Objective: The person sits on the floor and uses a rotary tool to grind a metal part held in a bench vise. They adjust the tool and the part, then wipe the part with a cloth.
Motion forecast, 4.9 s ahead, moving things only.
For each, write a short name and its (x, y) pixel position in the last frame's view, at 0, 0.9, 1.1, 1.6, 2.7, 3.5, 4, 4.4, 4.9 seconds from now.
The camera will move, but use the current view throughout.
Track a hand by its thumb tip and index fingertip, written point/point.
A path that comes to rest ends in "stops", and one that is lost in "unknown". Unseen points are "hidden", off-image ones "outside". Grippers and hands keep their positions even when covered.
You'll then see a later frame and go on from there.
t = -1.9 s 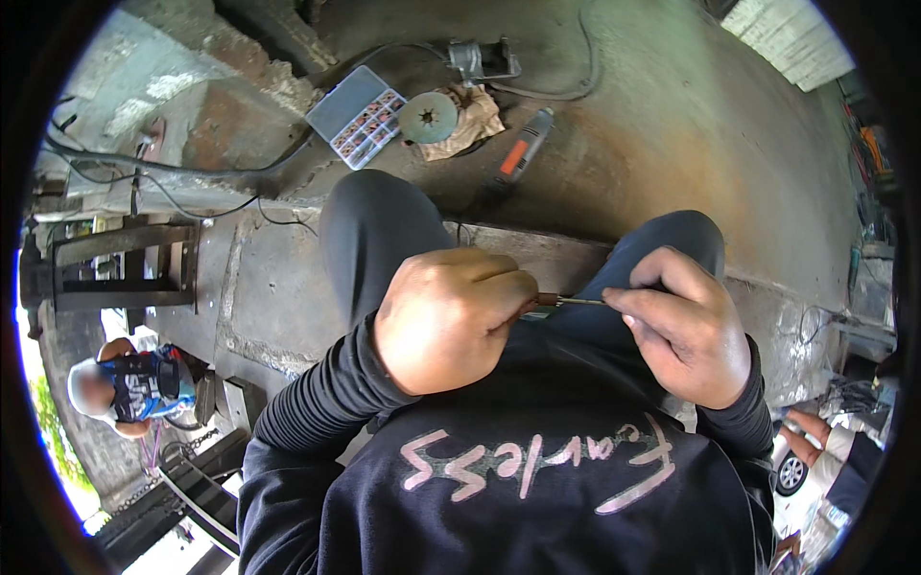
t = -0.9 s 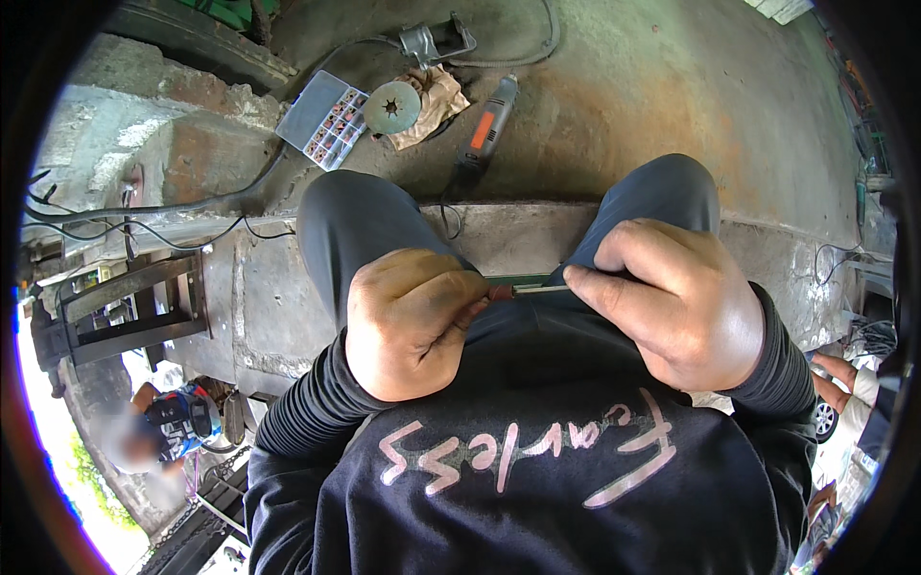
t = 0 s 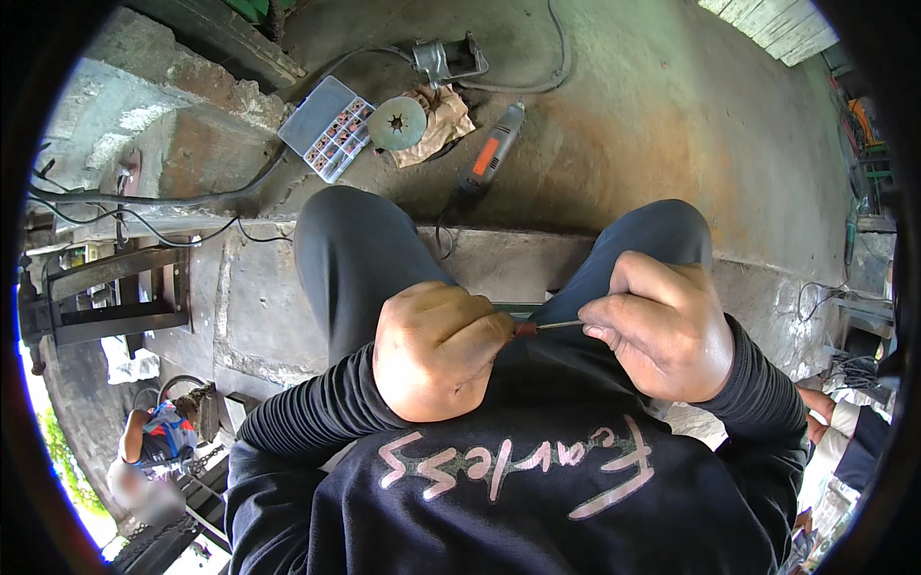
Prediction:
gray and orange rotary tool: (491, 151) (491, 151) (491, 151) (497, 151) (794, 149) (521, 211) (493, 193) (498, 189) (503, 184)
pink grinding stone bit: (525, 329) (461, 219) (456, 201) (408, 150) (397, 45) (435, 104) (439, 107) (444, 104) (449, 93)
small red-handled file: (570, 323) (420, 103) (420, 92) stops
left hand: (500, 336)/(508, 328) (450, 229)/(449, 218) (448, 213)/(445, 200) (403, 164)/(399, 141) (397, 66)/(396, 29) (449, 119)/(433, 91) (447, 123)/(438, 93) (454, 117)/(443, 87) (449, 114)/(445, 71)
right hand: (599, 327)/(607, 321) (424, 102)/(426, 85) (486, 132)/(498, 107) (485, 150)/(522, 142) (826, 163)/(783, 93) (493, 226)/(480, 160) (481, 203)/(471, 149) (481, 202)/(475, 144) (485, 186)/(479, 136)

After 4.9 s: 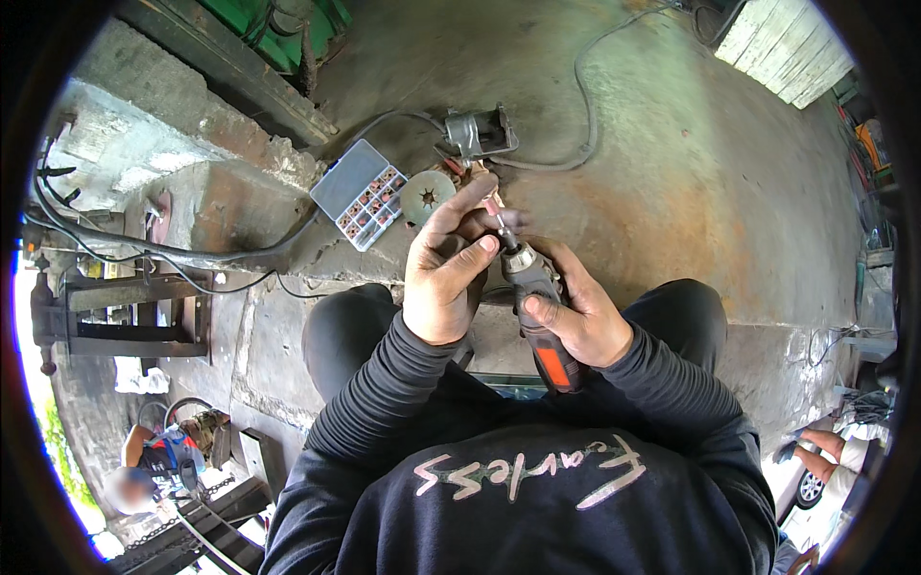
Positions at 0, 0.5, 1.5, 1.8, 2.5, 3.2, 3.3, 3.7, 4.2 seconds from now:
gray and orange rotary tool: (541, 316) (546, 316) (553, 309) (565, 296) (569, 288) (576, 281) (576, 281) (570, 289) (569, 285)
pink grinding stone bit: (491, 207) (485, 212) (475, 217) (520, 170) (627, 190) (624, 182) (625, 187) (630, 194) (617, 188)
left hand: (491, 231)/(487, 180) (503, 246)/(483, 188) (496, 239)/(476, 174) (471, 226)/(483, 186) (573, 338)/(559, 278) (571, 325)/(546, 266) (571, 326)/(547, 267) stops
right hand: (521, 303)/(516, 244) (518, 303)/(508, 247) (518, 311)/(508, 242) (538, 269)/(531, 223) (608, 214)/(586, 203) (622, 217)/(607, 193) (617, 211)/(587, 186) (639, 199)/(626, 184) (623, 215)/(619, 180)

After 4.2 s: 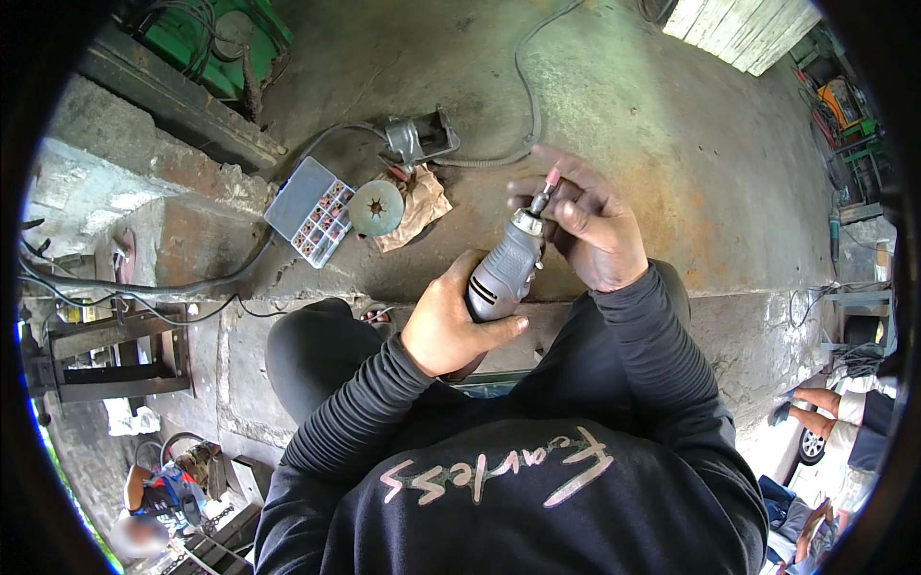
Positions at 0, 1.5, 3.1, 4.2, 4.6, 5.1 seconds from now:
gray and orange rotary tool: (501, 282) (505, 291) (542, 324) (504, 281) (488, 287) (513, 249)
pink grinding stone bit: (553, 175) hidden hidden (526, 180) (500, 163) (519, 131)
left hand: (522, 327)/(496, 263) (484, 323)/(481, 269) (530, 356)/(518, 310) (526, 308)/(493, 253) (497, 260)/(488, 257) (389, 120)/(391, 115)
right hand: (556, 203)/(548, 167) (564, 273)/(575, 260) (591, 311)/(596, 309) (532, 232)/(523, 196) (501, 238)/(472, 243) (545, 200)/(496, 215)

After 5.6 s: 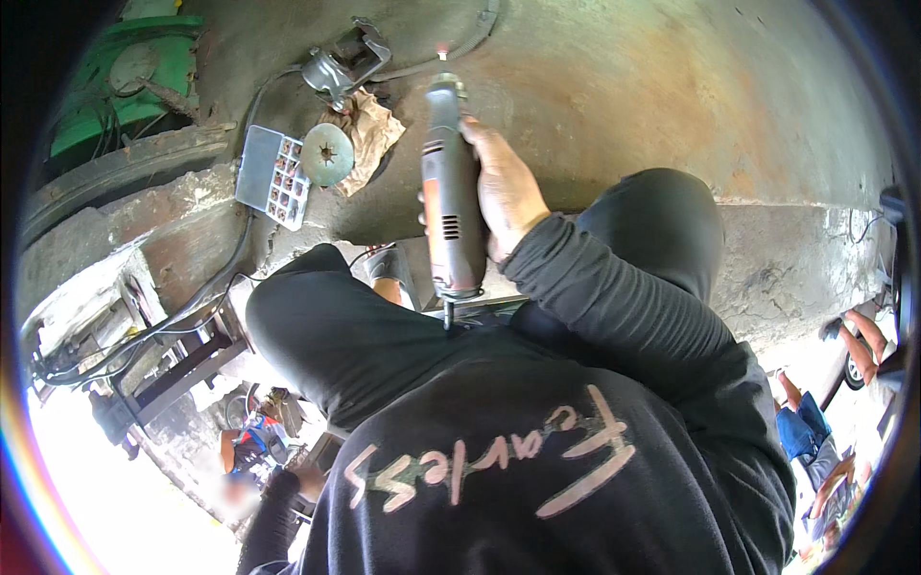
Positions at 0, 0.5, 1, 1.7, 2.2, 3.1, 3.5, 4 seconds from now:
gray and orange rotary tool: (452, 194) (444, 213) (484, 197) (697, 318) (729, 419) (755, 401) (691, 267) (657, 246)
pink grinding stone bit: (442, 50) (416, 66) (455, 53) (836, 195) (873, 389) hidden (799, 190) (755, 152)
left hand: (318, 405)/(313, 414) (365, 408)/(363, 412) (378, 443)/(378, 446) (352, 423)/(352, 419) (607, 406)/(621, 388) (614, 403)/(626, 390) (594, 386)/(603, 373) (587, 375)/(592, 361)
right hand: (465, 117)/(431, 163) (446, 134)/(421, 177) (491, 121)/(460, 164) (744, 316)/(706, 232) (741, 441)/(774, 345) (786, 435)/(816, 331) (759, 254)/(706, 216) (725, 224)/(662, 205)

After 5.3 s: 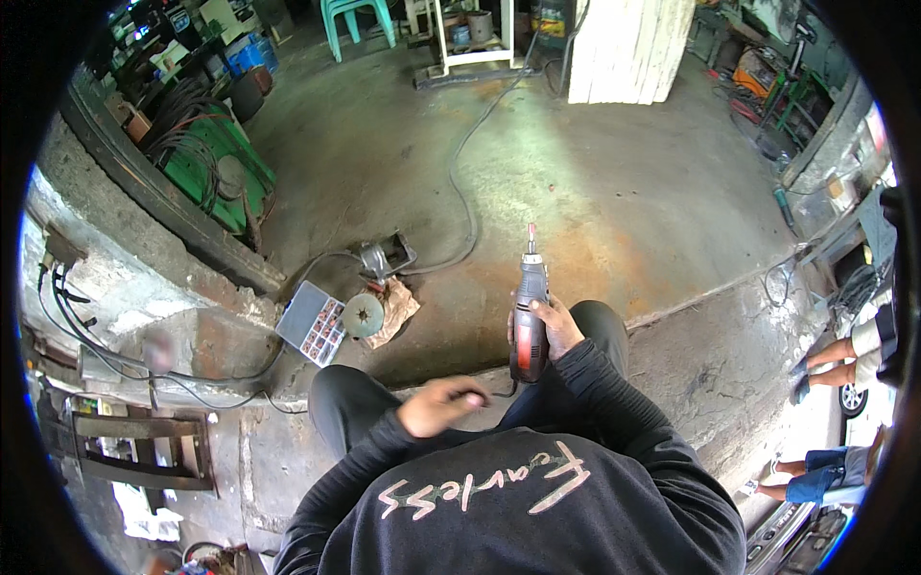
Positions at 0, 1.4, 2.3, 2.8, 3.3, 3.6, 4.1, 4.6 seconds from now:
gray and orange rotary tool: (530, 319) (477, 302) (493, 285) (432, 375) (430, 357) (429, 364) (444, 347) (500, 303)
pink grinding stone bit: (531, 229) (466, 230) (484, 204) (374, 293) (385, 263) (386, 276) (398, 270) (448, 231)
metal brake caliper: (386, 256) (387, 259) (367, 269) (354, 413) (353, 418) (348, 416) (339, 411) (334, 401)
left hand: (480, 405)/(487, 400) (381, 254)/(355, 262) (357, 276)/(329, 266) (340, 414)/(314, 408) (324, 425)/(332, 419) (338, 435)/(298, 423) (363, 451)/(334, 428) (354, 431)/(343, 408)
right hand: (530, 296)/(513, 294) (464, 293)/(469, 283) (481, 284)/(480, 270) (432, 372)/(400, 365) (433, 352)/(403, 341) (433, 355)/(404, 346) (445, 351)/(430, 337) (502, 267)/(474, 289)

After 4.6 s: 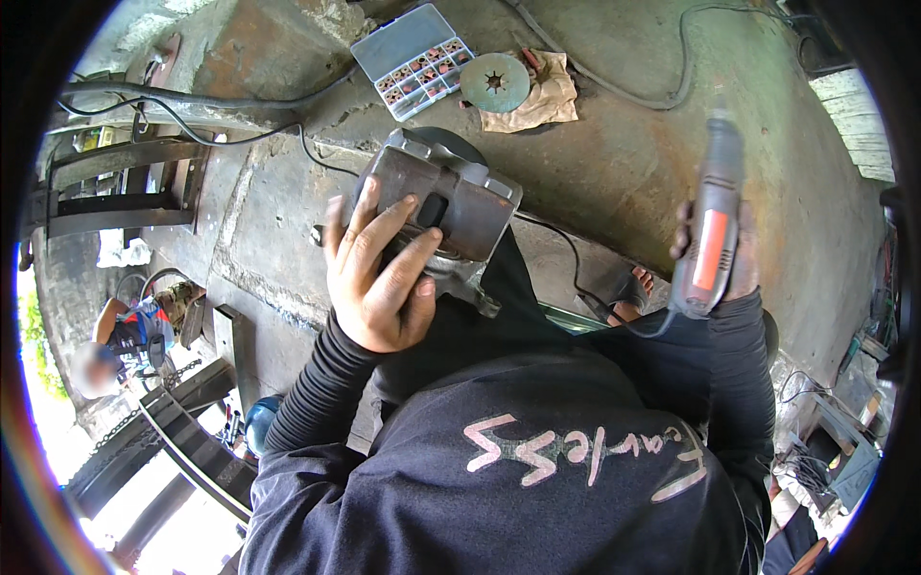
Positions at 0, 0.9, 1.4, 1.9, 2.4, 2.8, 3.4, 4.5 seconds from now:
gray and orange rotary tool: (711, 223) (604, 311) (597, 315) (596, 318) (593, 315) (595, 319) (608, 302) (608, 314)
pink grinding stone bit: (719, 92) (502, 257) (496, 261) (496, 262) (494, 260) (494, 263) (512, 236) (510, 252)
metal brake caliper: (432, 218) (451, 211) stops
left hand: (427, 269)/(429, 225) (440, 288)/(445, 248) stops
right hand: (751, 196)/(689, 174) (642, 367)/(606, 294) (635, 370)/(594, 301) (630, 371)/(594, 301) (628, 366)/(589, 300) (631, 369)/(592, 304) (643, 367)/(609, 295) (651, 373)/(619, 301)

